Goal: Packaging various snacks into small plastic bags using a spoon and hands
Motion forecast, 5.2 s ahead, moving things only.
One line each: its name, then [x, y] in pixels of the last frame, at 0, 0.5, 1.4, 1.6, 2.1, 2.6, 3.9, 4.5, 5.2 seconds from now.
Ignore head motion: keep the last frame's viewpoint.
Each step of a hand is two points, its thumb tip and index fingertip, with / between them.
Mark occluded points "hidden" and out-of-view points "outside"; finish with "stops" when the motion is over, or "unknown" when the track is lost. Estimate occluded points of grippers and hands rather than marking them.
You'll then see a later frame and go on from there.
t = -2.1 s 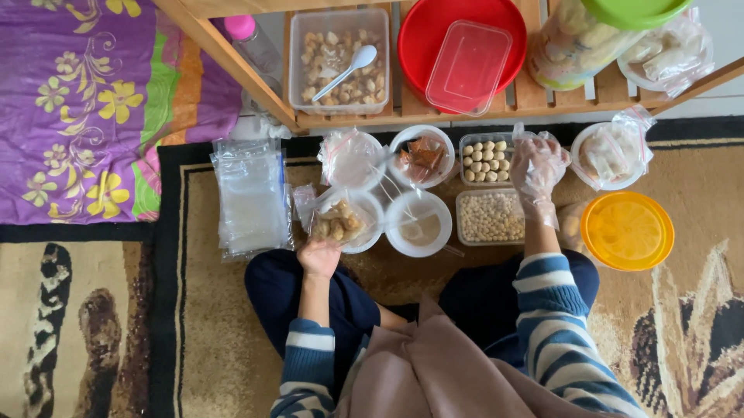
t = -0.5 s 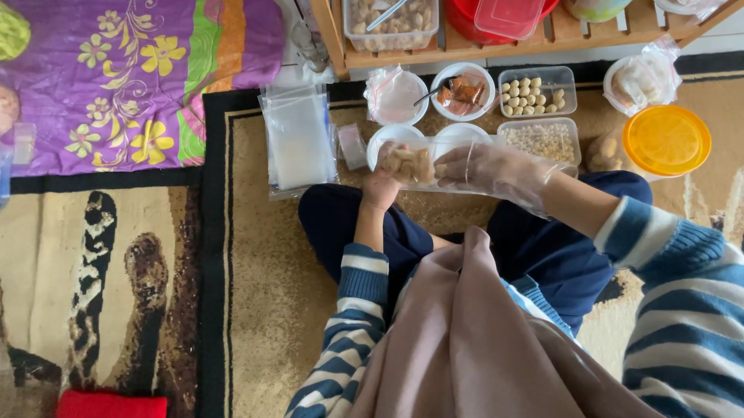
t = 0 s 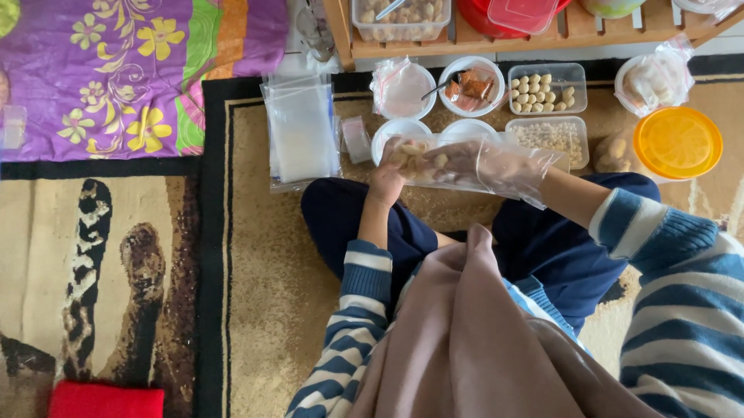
clear plastic bag of snacks: [416, 160] [422, 170] [423, 164] [422, 162] [420, 148] [382, 129] [381, 134] [390, 127] [387, 129]
clear rectangular container lid: [522, 10] [522, 10] [522, 10] [522, 10] [522, 10] outside [541, 91] [534, 96] [530, 97]
left hand: [400, 160]/[400, 133] [403, 151]/[409, 137] [400, 148]/[402, 135] [398, 149]/[400, 133] [397, 152]/[396, 131] [360, 149]/[369, 136] [358, 149]/[365, 139] [364, 141]/[373, 136] [363, 137]/[370, 135]
right hand: [452, 166]/[432, 155] [464, 175]/[437, 179] [456, 175]/[443, 173] [456, 177]/[446, 179] [466, 134]/[449, 137] [535, 24]/[537, 34] [576, 93]/[567, 85] [558, 119]/[551, 113] [565, 93]/[570, 91]

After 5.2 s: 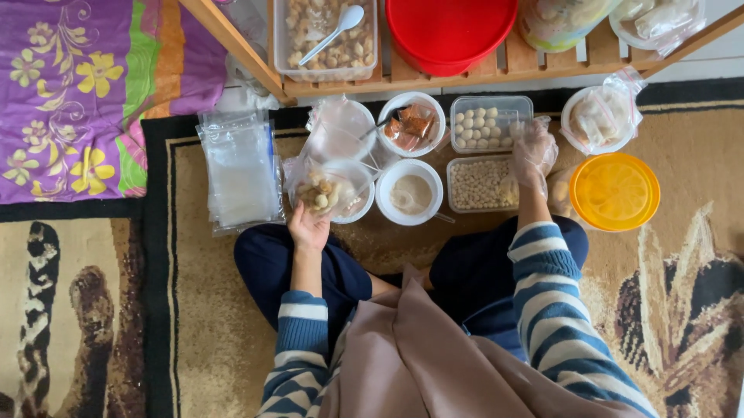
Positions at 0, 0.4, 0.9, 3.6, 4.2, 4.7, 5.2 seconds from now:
clear plastic bag of snacks: [322, 181] [321, 183] [320, 184] [281, 233] [268, 223] [281, 211] [331, 216]
small packet of white puffs: [351, 202] [351, 202] [351, 202] [351, 202] [355, 196] [358, 190] [412, 203]
left hand: [296, 191]/[305, 188] [295, 191]/[305, 187] [295, 201]/[304, 191] [261, 256]/[267, 234] [246, 249]/[253, 231] [252, 229]/[261, 214] [304, 219]/[307, 216]
right hand: [522, 126]/[528, 123] [515, 141]/[523, 114] [480, 153]/[481, 148] [381, 206]/[371, 184] [349, 195]/[349, 175] [357, 180]/[356, 166] [403, 192]/[434, 167]

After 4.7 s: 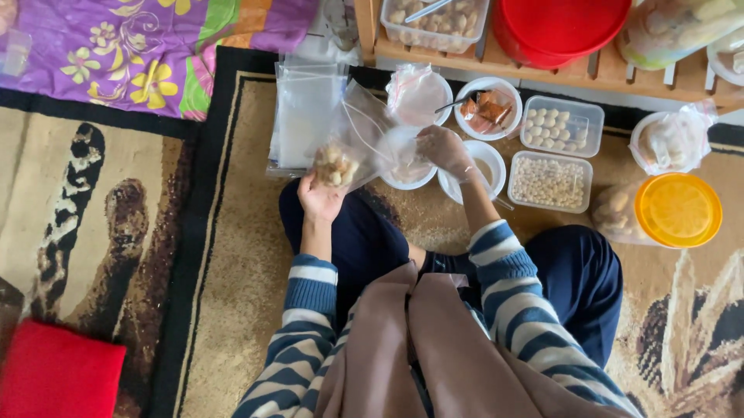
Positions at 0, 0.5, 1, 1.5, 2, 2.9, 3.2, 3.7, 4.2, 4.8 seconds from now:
clear plastic bag of snacks: [343, 157] [388, 174] [385, 179] [386, 180] [386, 189] [391, 204] [394, 202] [399, 204] [397, 200] [375, 165]
small packet of white puffs: [416, 157] [492, 168] [477, 179] [462, 186] [437, 200] [400, 211] [403, 202] [402, 201] [397, 196] hidden
left hand: [312, 167]/[323, 155] [361, 171]/[364, 169] [358, 177]/[359, 173] [358, 167]/[362, 159] [354, 163]/[370, 160] [365, 170]/[377, 164] [371, 175]/[380, 163] [376, 179]/[383, 163] [381, 185]/[378, 167] [350, 161]/[360, 162]
right hand: [417, 147]/[419, 133] [487, 155]/[520, 138] [479, 170]/[493, 174] [453, 181]/[455, 175] [430, 201]/[429, 185] [409, 227]/[398, 196] [401, 216]/[408, 210] [407, 210]/[409, 223] [425, 205]/[413, 205] [438, 171]/[442, 164]

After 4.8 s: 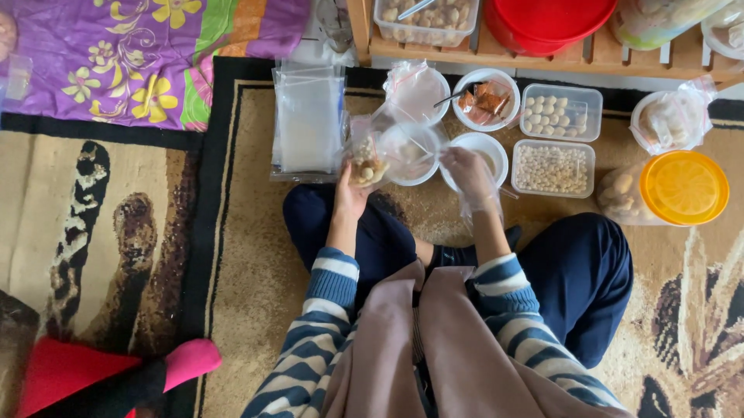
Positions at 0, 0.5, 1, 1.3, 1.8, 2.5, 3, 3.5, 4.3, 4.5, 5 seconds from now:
clear plastic bag of snacks: [374, 159] [372, 157] [372, 155] [369, 153] [368, 153] [378, 162] [387, 170] [392, 184] [398, 169] [394, 162] [397, 162]
orange seasoning sachet: hidden hidden hidden [409, 164] [429, 157] [464, 145] [457, 151] [425, 197] [432, 178] [437, 177] [431, 189]
left hand: [349, 156]/[359, 156] [348, 152]/[358, 151] [348, 155]/[355, 150] [346, 159]/[350, 151] [345, 158]/[350, 150] [355, 158]/[357, 156] [367, 164]/[364, 157] [373, 169]/[372, 153] [359, 161]/[364, 146] [366, 165]/[381, 150] [400, 160]/[383, 147]
right hand: [437, 159]/[440, 152] [415, 161]/[424, 155] [423, 146]/[417, 145] [427, 150]/[426, 144] [438, 152]/[437, 130] [477, 147]/[490, 132] [469, 160]/[472, 157] [442, 209]/[431, 186] [453, 198]/[437, 182] [447, 199]/[437, 183] [441, 201]/[434, 190]

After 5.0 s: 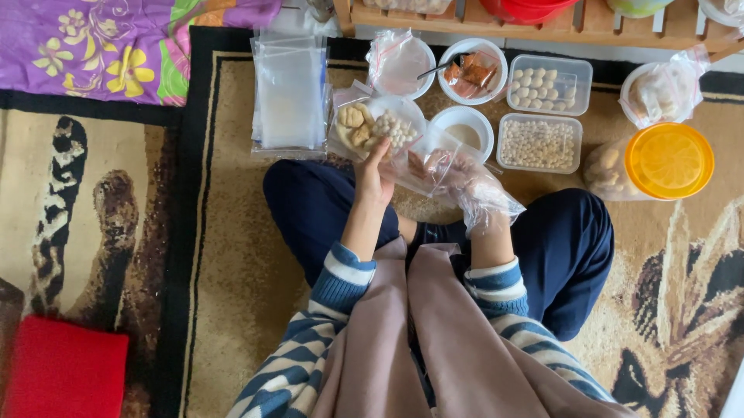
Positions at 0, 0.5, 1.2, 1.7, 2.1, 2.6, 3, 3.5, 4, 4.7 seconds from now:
clear plastic bag of snacks: [384, 136] [381, 135] [387, 130] [394, 135] [397, 136] [400, 140] [392, 141] [382, 142] stops
small packet of white puffs: [393, 128] [393, 125] [398, 124] [406, 132] [403, 135] [407, 137] [401, 135] [388, 135] [387, 128] [390, 129]
orange seasoning sachet: [418, 164] [401, 151] [394, 148] [397, 153] [396, 159] hidden hidden hidden hidden hidden
left hand: [387, 134]/[370, 121] [386, 130]/[371, 119] [360, 126]/[379, 126] [371, 127]/[389, 132] [374, 128]/[392, 137] [384, 132]/[401, 137] [387, 137]/[395, 143] [378, 140]/[385, 145] stops
right hand: [429, 177]/[422, 165] [428, 175]/[421, 164] [431, 168]/[426, 164] [428, 165]/[427, 157] [413, 172]/[412, 164] [408, 185]/[402, 171] [406, 185]/[406, 150] [419, 188]/[413, 160] [426, 184]/[414, 160] [424, 167]/[415, 171]

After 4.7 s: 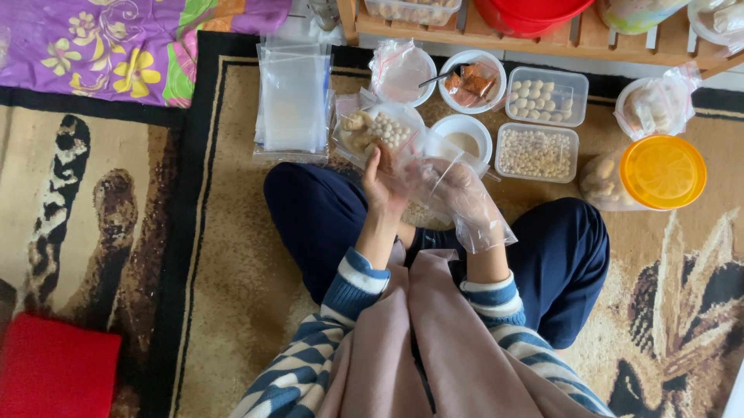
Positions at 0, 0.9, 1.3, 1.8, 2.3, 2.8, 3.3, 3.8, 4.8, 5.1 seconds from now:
clear plastic bag of snacks: [384, 139] [383, 142] [382, 141] [367, 142] [298, 139] [309, 137] stops
small packet of white puffs: [391, 130] [391, 132] [389, 132] [368, 131] [280, 126] [299, 124] stops
left hand: [376, 140]/[386, 141] [371, 140]/[380, 144] [387, 144]/[388, 142] [366, 139]/[367, 141] [285, 137]/[290, 134] [299, 133]/[303, 129] stops
right hand: [423, 168]/[415, 172] [422, 182]/[407, 161] [415, 184]/[401, 154] [417, 181]/[402, 166] [438, 140]/[435, 133] [418, 122]/[426, 111] [421, 122]/[425, 127] [425, 120]/[426, 124] [415, 124]/[418, 126] [414, 119]/[417, 122]

